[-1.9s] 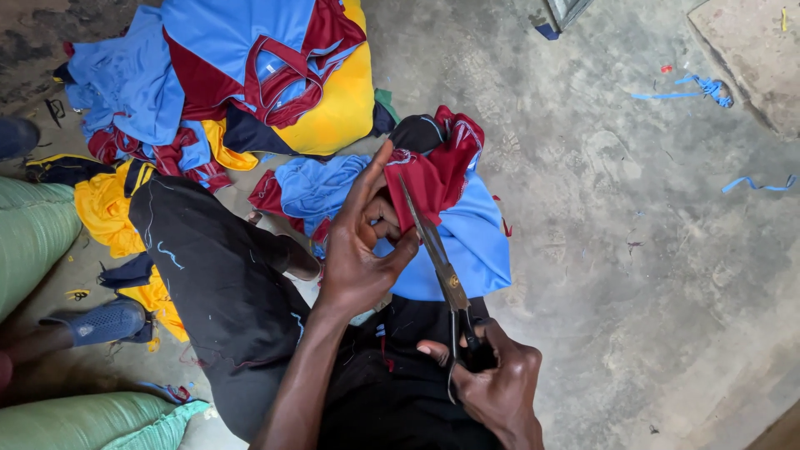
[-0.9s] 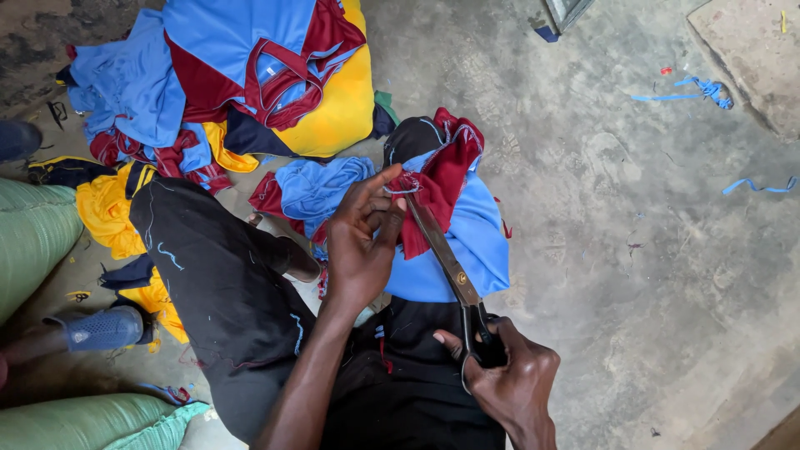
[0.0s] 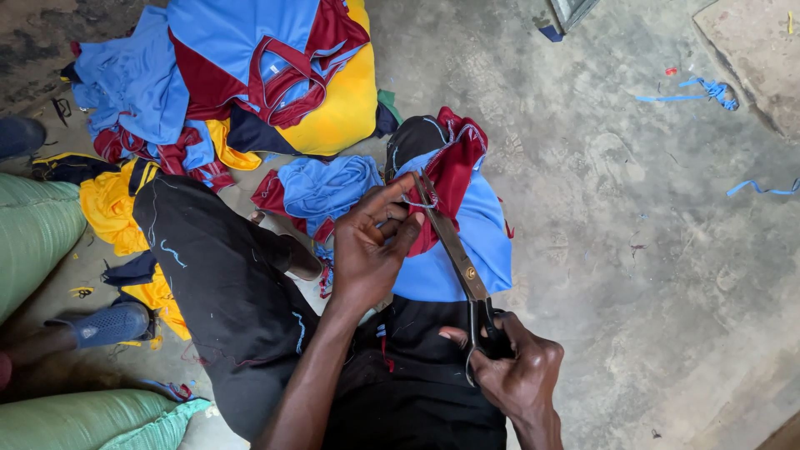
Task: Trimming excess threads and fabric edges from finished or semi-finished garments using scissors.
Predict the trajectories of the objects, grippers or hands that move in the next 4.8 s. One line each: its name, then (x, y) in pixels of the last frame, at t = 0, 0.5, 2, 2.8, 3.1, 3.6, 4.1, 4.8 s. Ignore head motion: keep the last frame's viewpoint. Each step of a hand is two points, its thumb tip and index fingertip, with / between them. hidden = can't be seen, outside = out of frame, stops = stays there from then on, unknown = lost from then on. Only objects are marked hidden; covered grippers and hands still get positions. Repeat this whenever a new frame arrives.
large black-handled scissors: (470, 275) (540, 282) (481, 288) (487, 290) (486, 274) (485, 290) (483, 296) (483, 296)
left hand: (420, 221)/(410, 177) (409, 211)/(395, 159) (413, 221)/(417, 218) (404, 197)/(403, 188) (400, 203)/(415, 197) (402, 216)/(380, 245) (404, 205)/(393, 173) (402, 203)/(393, 173)
right hand: (451, 333)/(496, 344) (552, 312)/(505, 326) (471, 341)/(508, 337) (485, 343)/(499, 355) (502, 342)/(501, 335) (500, 349)/(509, 335) (504, 361)/(512, 342) (512, 364)/(513, 344)

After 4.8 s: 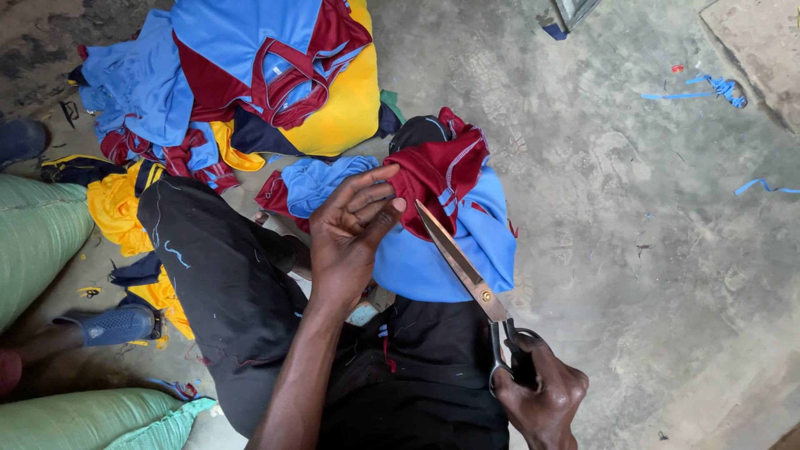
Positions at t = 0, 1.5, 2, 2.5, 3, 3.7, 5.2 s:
large black-handled scissors: (485, 296) (492, 290) (497, 276) (492, 297) (468, 318) (482, 305) hidden
light blue jersey with maroon sleeves: (455, 217) (459, 218) (457, 218) (456, 217) (453, 218) (453, 212) (537, 209)
left hand: (401, 203)/(393, 173) (406, 217)/(411, 192) (420, 225)/(427, 191) (401, 204)/(405, 199) (388, 212)/(377, 185) (354, 264)/(368, 240) (255, 92)/(261, 55)
right hand: (514, 365)/(515, 345) (509, 355)/(513, 341) (509, 348)/(512, 325) (518, 363)/(523, 339) (501, 356)/(511, 357) (479, 349)/(515, 342) unknown

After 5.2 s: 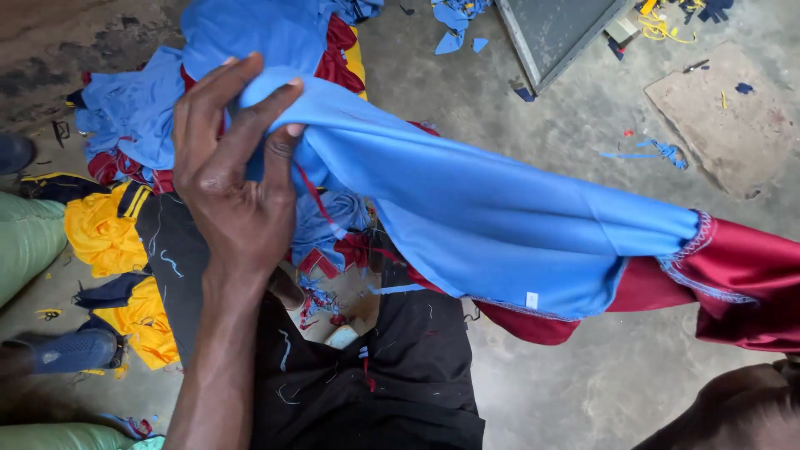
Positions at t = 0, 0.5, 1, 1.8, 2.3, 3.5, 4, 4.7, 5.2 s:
large black-handled scissors: hidden (641, 292) (502, 265) (470, 229) (558, 222) (471, 222) (721, 250) (516, 310) (461, 329)
light blue jersey with maroon sleeves: (512, 225) (439, 276) (407, 270) (407, 275) (417, 212) (398, 277) (371, 198) (423, 237) (420, 229)
left hand: (299, 123)/(305, 96) (392, 310)/(383, 322) (305, 221)/(307, 236) (352, 241)/(356, 246) (423, 141)/(422, 123) (344, 312)/(333, 305) (97, 104)/(86, 117) (375, 231)/(367, 203) (397, 237)/(398, 205)

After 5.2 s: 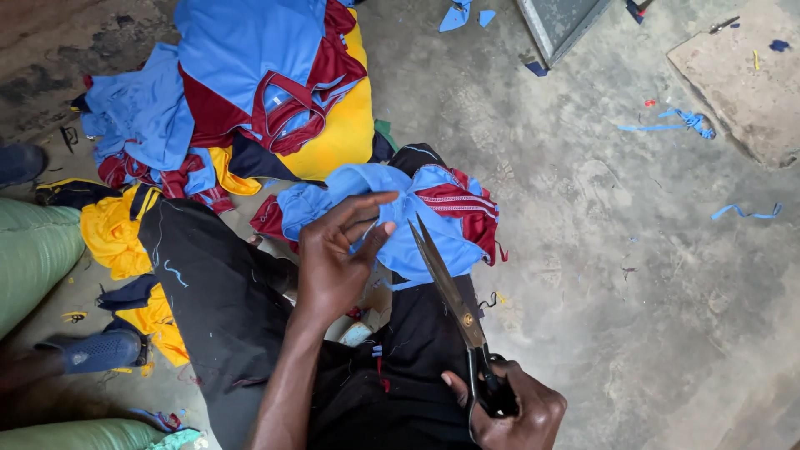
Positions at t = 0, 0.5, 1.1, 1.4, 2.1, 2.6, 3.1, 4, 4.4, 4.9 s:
large black-handled scissors: (468, 320) (468, 309) (466, 301) (469, 296) (471, 304) (478, 302) (473, 309) (476, 324) (470, 314) (466, 305)
light blue jersey with maroon sleeves: (419, 219) (417, 219) (419, 221) (421, 222) (421, 222) (421, 222) (422, 219) (430, 222) (428, 220) (436, 220)
left hand: (393, 229)/(391, 195) (378, 211)/(373, 193) (398, 224)/(394, 201) (406, 232)/(397, 200) (407, 233)/(398, 198) (399, 226)/(395, 202) (406, 229)/(393, 200) (406, 233)/(393, 192) (414, 246)/(399, 195) (415, 248)/(397, 193)
right hand: (447, 374)/(488, 385) (493, 375)/(497, 357) (478, 368)/(496, 347) (482, 358)/(491, 347) (457, 350)/(490, 356) (471, 350)/(491, 355) (470, 355)/(491, 362) (471, 369)/(499, 371) (461, 362)/(491, 365) (455, 356)/(489, 368)

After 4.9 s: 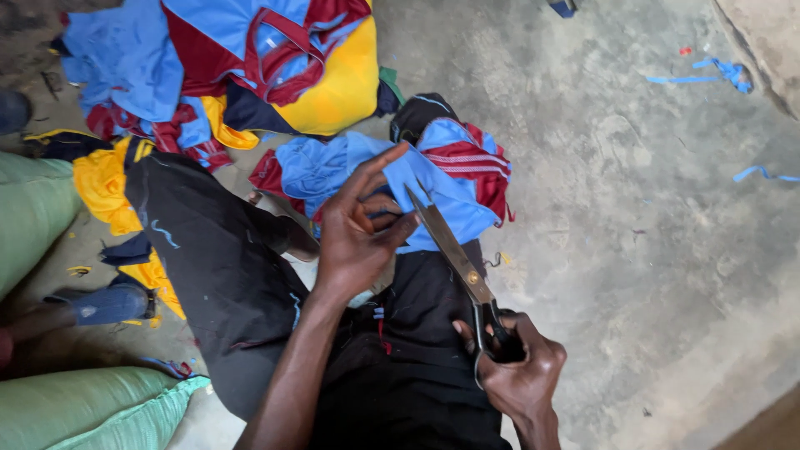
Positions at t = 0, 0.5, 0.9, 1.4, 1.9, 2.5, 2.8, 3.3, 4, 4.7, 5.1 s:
large black-handled scissors: (472, 278) (464, 285) (464, 284) (466, 283) (499, 251) (437, 275) (379, 306) (426, 259) (438, 277) (439, 293) (433, 291)
light blue jersey with maroon sleeves: (444, 188) (447, 192) (449, 187) (449, 187) (435, 190) (441, 209) (437, 209) (438, 168) (404, 186) (425, 185) (425, 185)
left hand: (420, 218)/(400, 155) (406, 212)/(396, 175) (411, 218)/(385, 153) (413, 217)/(384, 152) (456, 271)/(463, 210) (396, 182)/(400, 146) (405, 153)/(397, 148) (327, 119)/(341, 127) (289, 191)/(276, 156) (341, 208)/(334, 171) (356, 223)/(334, 170)
right hand: (459, 331)/(495, 344) (457, 336)/(491, 348) (450, 335)/(500, 350) (453, 334)/(498, 353) (466, 296)/(498, 306) (433, 337)/(452, 332) (422, 372)/(423, 365) (412, 329)/(437, 325) (424, 346)/(455, 345) (429, 359)/(474, 344) (431, 351)/(472, 351)

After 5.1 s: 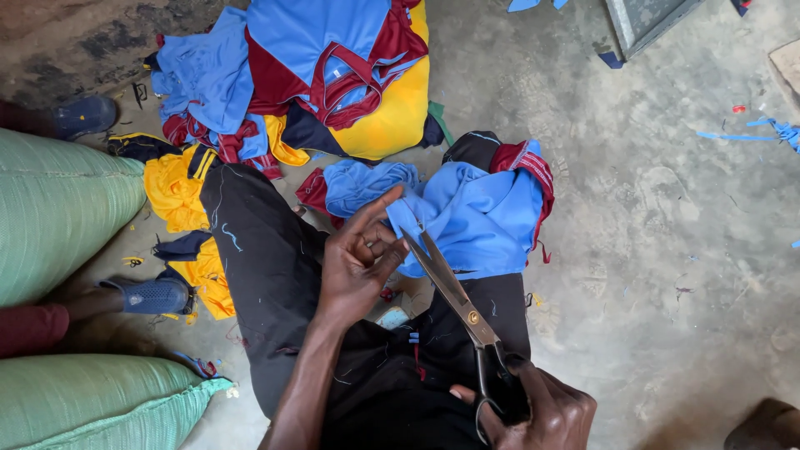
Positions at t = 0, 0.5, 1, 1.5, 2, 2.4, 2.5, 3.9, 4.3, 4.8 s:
large black-handled scissors: (472, 319) (471, 315) (471, 311) (402, 379) (518, 277) (486, 303) (481, 306) outside (585, 215) (485, 301)
light blue jersey with maroon sleeves: (478, 215) (480, 217) (483, 213) (479, 215) (484, 220) (472, 220) (471, 221) (482, 269) (456, 251) (468, 255)
left hand: (408, 244)/(394, 193) (429, 259)/(407, 190) (437, 267)/(411, 187) (429, 258)/(419, 184) (462, 271)/(434, 193) (386, 214)/(383, 179) (383, 222)/(381, 177) (308, 170)/(300, 176) (365, 217)/(327, 251) (383, 231)/(371, 194)
right hand: (465, 379)/(508, 385) (452, 381)/(500, 383) (449, 375)/(499, 381) (500, 395)/(489, 401) (493, 334)/(517, 346) (488, 356)/(518, 358) (488, 359)/(513, 361) (701, 286)/(749, 333) (550, 279)/(590, 289) (502, 364)/(524, 352)

